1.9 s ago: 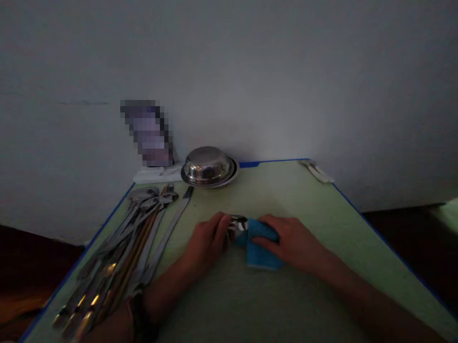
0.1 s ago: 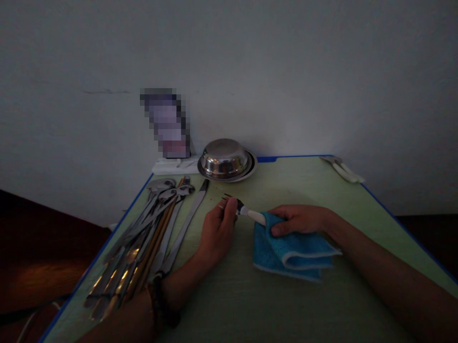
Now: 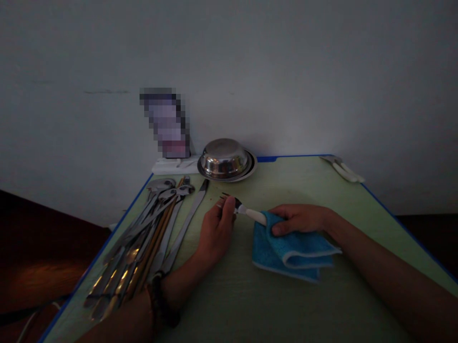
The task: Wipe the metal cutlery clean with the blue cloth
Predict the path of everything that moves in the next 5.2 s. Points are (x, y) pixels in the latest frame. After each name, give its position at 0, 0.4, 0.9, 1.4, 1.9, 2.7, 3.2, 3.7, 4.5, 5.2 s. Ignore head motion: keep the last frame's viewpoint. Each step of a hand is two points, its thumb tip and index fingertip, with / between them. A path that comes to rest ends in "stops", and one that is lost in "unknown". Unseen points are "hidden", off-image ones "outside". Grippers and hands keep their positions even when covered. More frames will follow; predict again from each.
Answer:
blue cloth: (290, 250) (288, 245) (281, 244) (279, 238) (280, 243) (265, 200) (264, 204) (267, 202) (263, 206) (266, 212)
white-handled fork: (253, 215) (253, 213) (255, 213) (252, 204) (253, 209) (229, 206) (252, 218) (254, 213) (255, 217) (256, 218)
left hand: (233, 198)/(235, 215) (236, 199)/(237, 217) (242, 200)/(239, 220) (246, 203)/(245, 206) (253, 215)/(255, 207) (227, 197)/(234, 207) (258, 222)/(256, 238) (249, 219)/(248, 207) (253, 224)/(249, 219) (253, 224)/(249, 220)
right hand: (273, 234)/(265, 235) (269, 225)/(266, 228) (262, 224)/(260, 228) (264, 213)/(259, 220) (265, 225)/(258, 225) (279, 178)/(276, 192) (277, 184)/(270, 195) (269, 199)/(264, 192) (269, 193)/(270, 206) (266, 197)/(269, 209)

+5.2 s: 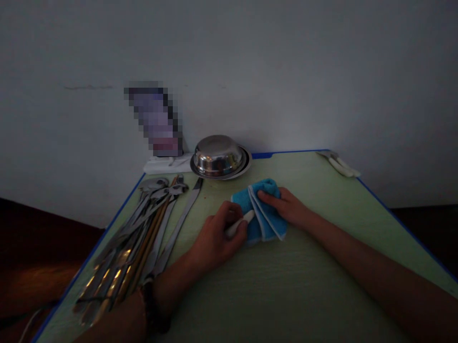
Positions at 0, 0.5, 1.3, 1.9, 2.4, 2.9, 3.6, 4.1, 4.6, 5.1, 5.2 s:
blue cloth: (259, 210) (261, 198) (253, 195) (254, 196) (253, 195) (253, 197) (254, 183) (256, 177) (257, 185) (264, 170) (258, 173)
white-handled fork: (249, 216) (250, 206) (243, 203) (242, 202) (242, 206) (242, 207) (241, 198) (244, 197) (245, 201) (235, 197) (233, 196)
left hand: (245, 223)/(242, 219) (247, 218)/(242, 212) (245, 213)/(241, 217) (242, 213)/(236, 210) (244, 215)/(242, 216) (244, 218)/(242, 215) (241, 210)/(239, 219) (231, 205)/(236, 205) (241, 215)/(234, 202) (231, 202)/(233, 211) (226, 198)/(232, 209)
right hand: (259, 195)/(263, 207) (264, 187)/(262, 196) (254, 180)/(256, 192) (252, 193)/(248, 186) (254, 182)/(253, 193) (254, 199)/(248, 191) (272, 163)/(251, 171) (279, 161)/(255, 168) (265, 169)/(251, 177) (282, 161)/(265, 162) (279, 163)/(262, 164)

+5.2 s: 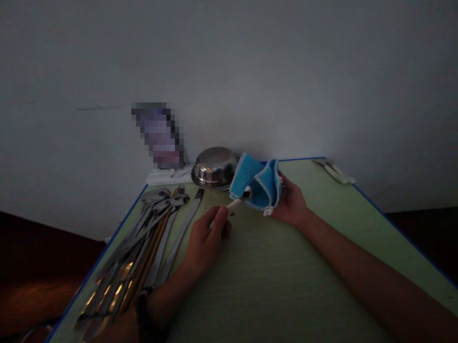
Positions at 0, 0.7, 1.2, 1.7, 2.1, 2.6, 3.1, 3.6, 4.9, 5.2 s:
blue cloth: (257, 183) (247, 197) (246, 199) (248, 199) (248, 197) (253, 195) (253, 194) (253, 194) (254, 196) (256, 193)
white-handled fork: (233, 206) (235, 219) (233, 212) (234, 207) (236, 217) (239, 220) (239, 210) (239, 219) (241, 222) (244, 220)
left hand: (227, 209)/(232, 219) (241, 224)/(238, 223) (235, 216)/(234, 234) (235, 216)/(234, 234) (241, 223)/(240, 236) (242, 227)/(241, 235) (233, 217)/(230, 236) (242, 226)/(240, 236) (243, 231)/(240, 223) (242, 235)/(237, 233)
right hand: (276, 173)/(260, 174) (245, 209)/(242, 192) (248, 205)/(242, 197) (251, 211)/(244, 196) (254, 191)/(247, 192) (252, 199)/(249, 190) (258, 194)/(253, 190) (255, 195)/(251, 189) (254, 196)/(249, 191) (256, 184)/(250, 183)

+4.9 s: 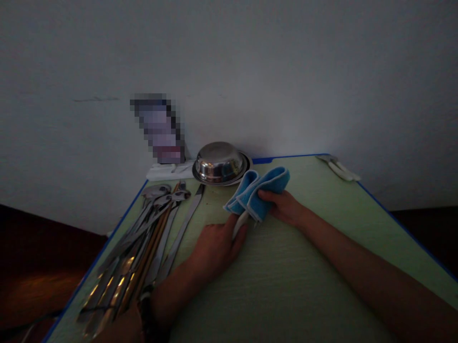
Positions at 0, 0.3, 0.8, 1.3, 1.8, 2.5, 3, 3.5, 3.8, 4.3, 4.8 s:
blue cloth: (257, 192) (259, 189) (265, 183) (255, 185) (258, 182) (257, 178) (255, 188) (261, 189) (279, 196) stops
white-handled fork: (243, 218) (246, 217) (249, 209) (244, 215) (240, 196) (234, 199) (233, 211) (236, 198) (247, 202) stops
left hand: (245, 228)/(242, 220) (244, 231)/(239, 229) (243, 224)/(238, 240) (246, 225)/(241, 235) (232, 210)/(235, 224) (229, 209)/(232, 226) (232, 215)/(232, 232) (226, 210)/(227, 231) (237, 216)/(234, 233) (237, 215)/(234, 232) (236, 212)/(233, 231)
right hand: (257, 193)/(252, 187) (259, 180)/(252, 179) (269, 172)/(262, 172) (257, 188)/(252, 182) (274, 171)/(255, 173) (266, 177)/(243, 185) (254, 199)/(243, 194) (269, 209)/(259, 217) (309, 183)/(294, 168) (287, 223)/(284, 205) (291, 220)/(290, 219)

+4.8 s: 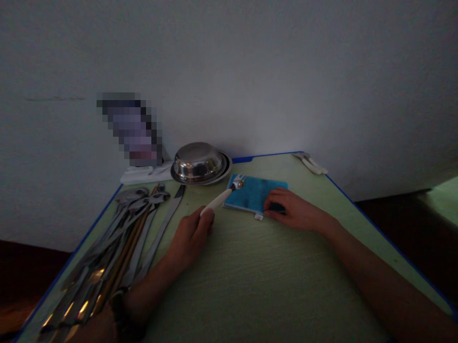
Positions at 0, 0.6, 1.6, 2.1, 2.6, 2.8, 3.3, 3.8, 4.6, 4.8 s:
blue cloth: (256, 194) (254, 200) (252, 239) (258, 256) (287, 251) (277, 248) (279, 252) (277, 246) (269, 246) (264, 243)
white-handled fork: (223, 197) (227, 198) (241, 207) (236, 235) (247, 233) (245, 233) (246, 233) (243, 226) (241, 230) (240, 227)
left hand: (213, 209)/(211, 227) (217, 212)/(216, 229) (214, 222)/(212, 229) (227, 219)/(225, 233) (229, 225)/(228, 235) (238, 249)/(239, 235) (236, 240)/(239, 234) (235, 235)/(236, 229) stops
right hand: (266, 212)/(266, 212) (263, 192)/(264, 187) (243, 215)/(239, 221) (240, 246)/(246, 245) (265, 232)/(268, 237) (258, 233)/(264, 233) (264, 235)/(258, 233) (262, 214)/(255, 223) (260, 234)/(245, 219) (249, 231)/(244, 221)

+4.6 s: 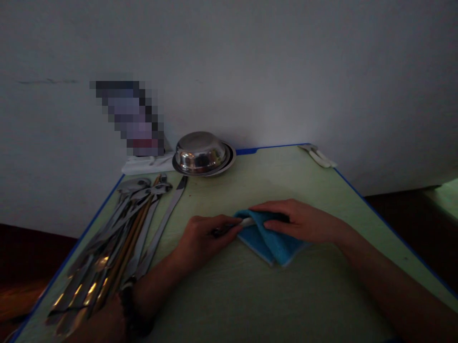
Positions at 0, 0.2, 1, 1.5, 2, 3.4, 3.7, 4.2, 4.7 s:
blue cloth: (272, 238) (266, 236) (266, 219) stops
white-handled fork: (245, 223) (244, 219) (255, 212) (321, 154) (302, 155) (308, 151) stops
left hand: (239, 230)/(242, 223) (238, 228)/(241, 222) (243, 216)/(242, 217) (280, 173)/(276, 166) (278, 181)/(281, 181) (278, 182)/(281, 183) (279, 183)/(281, 184) (276, 178)/(278, 178) (227, 198)/(228, 200)
right hand: (265, 227)/(249, 211) (253, 224)/(248, 213) (273, 208)/(256, 191) (324, 161)/(317, 158) (305, 160)/(303, 156) (309, 156)/(307, 154) (308, 156)/(307, 153) (300, 158)/(296, 157) (244, 196)/(244, 189)

